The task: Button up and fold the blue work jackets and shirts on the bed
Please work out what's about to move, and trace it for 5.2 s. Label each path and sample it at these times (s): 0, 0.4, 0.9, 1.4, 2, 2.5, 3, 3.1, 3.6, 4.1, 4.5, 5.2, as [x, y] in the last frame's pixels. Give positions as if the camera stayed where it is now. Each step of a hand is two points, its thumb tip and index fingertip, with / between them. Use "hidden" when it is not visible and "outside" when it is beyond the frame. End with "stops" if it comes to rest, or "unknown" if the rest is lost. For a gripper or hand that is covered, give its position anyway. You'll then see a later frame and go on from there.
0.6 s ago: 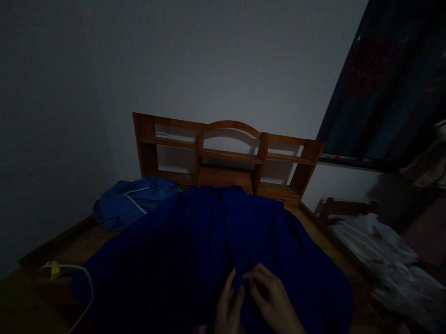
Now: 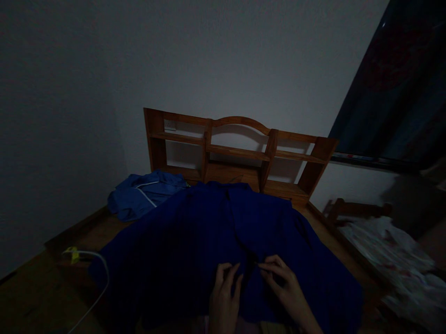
left hand: [238, 277]/[241, 264] [236, 279]/[243, 277] [241, 277]/[243, 272] [249, 276]/[243, 275] [245, 275]/[242, 280] [243, 275]/[241, 276] [244, 275]/[243, 274] [245, 276]/[244, 274] [242, 280]/[246, 273] [242, 276]/[243, 274] [239, 289]/[238, 281] [182, 227]/[176, 229]
right hand: [265, 272]/[258, 263] [255, 279]/[247, 275] [252, 274]/[247, 273] [252, 274]/[251, 275] [252, 278]/[249, 278] [251, 279]/[248, 279] [251, 275]/[250, 277] [251, 273]/[251, 278] [253, 270]/[253, 276] [255, 269]/[252, 277] [268, 262]/[263, 264] [288, 223]/[293, 228]

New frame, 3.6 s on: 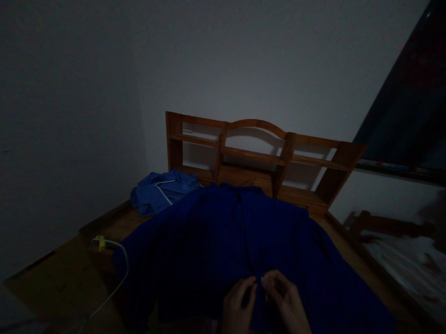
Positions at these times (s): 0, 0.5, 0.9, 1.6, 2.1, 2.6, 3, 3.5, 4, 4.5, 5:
dark blue work jacket: [245, 250] [246, 251] [245, 251] [245, 251] [243, 233] [243, 226] [240, 228] [240, 227] stops
left hand: [253, 288]/[258, 282] [253, 285]/[254, 282] [250, 297]/[249, 289] [195, 226]/[189, 228] [194, 184]/[193, 185] [223, 228]/[224, 221] [229, 266]/[235, 259] [243, 256]/[241, 248] [247, 245]/[247, 235] [247, 241]/[245, 237] [246, 242]/[244, 239]
right hand: [266, 280]/[264, 286] [267, 279]/[264, 287] [282, 273]/[276, 275] [304, 233]/[309, 239] [316, 197]/[317, 197] [264, 248]/[258, 234] [245, 257]/[242, 251] [251, 250]/[254, 235] [253, 245]/[254, 240] [260, 237]/[259, 238] [256, 241]/[254, 241]

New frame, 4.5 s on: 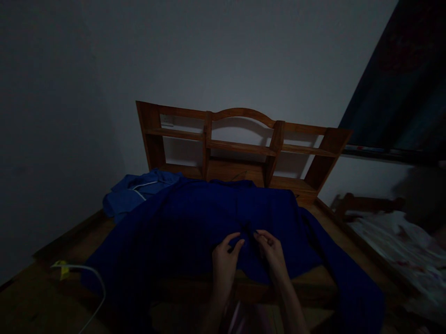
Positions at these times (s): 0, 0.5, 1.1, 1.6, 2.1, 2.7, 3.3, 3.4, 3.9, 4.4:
right hand: [256, 234]/[255, 234] [252, 238]/[250, 239] [248, 240]/[246, 241] [246, 244]/[247, 243] [245, 244]/[246, 242] [242, 247]/[244, 244] [243, 245]/[243, 242] [243, 245]/[243, 242] [243, 243]/[244, 244] [246, 242]/[247, 248]

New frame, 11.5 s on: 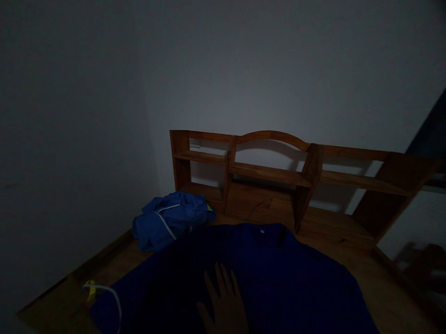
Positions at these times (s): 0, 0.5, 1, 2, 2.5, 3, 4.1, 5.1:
dark blue work jacket: [254, 288] [254, 288] [243, 295] [253, 294] [257, 292] [255, 294] [249, 288] [258, 295]
right hand: [202, 306]/[208, 272] [203, 305]/[206, 274] [202, 305]/[204, 276] [317, 286]/[314, 275] unknown

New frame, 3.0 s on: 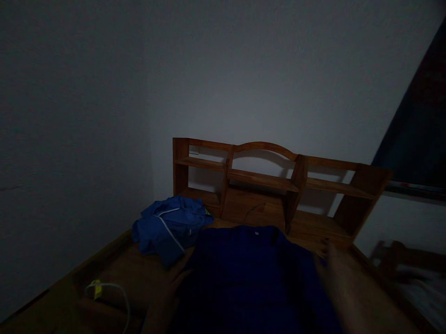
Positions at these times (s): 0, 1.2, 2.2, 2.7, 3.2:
left hand: [178, 283]/[192, 270] [178, 287]/[192, 272] [170, 294]/[189, 269] [172, 292]/[191, 268] [177, 286]/[193, 267]

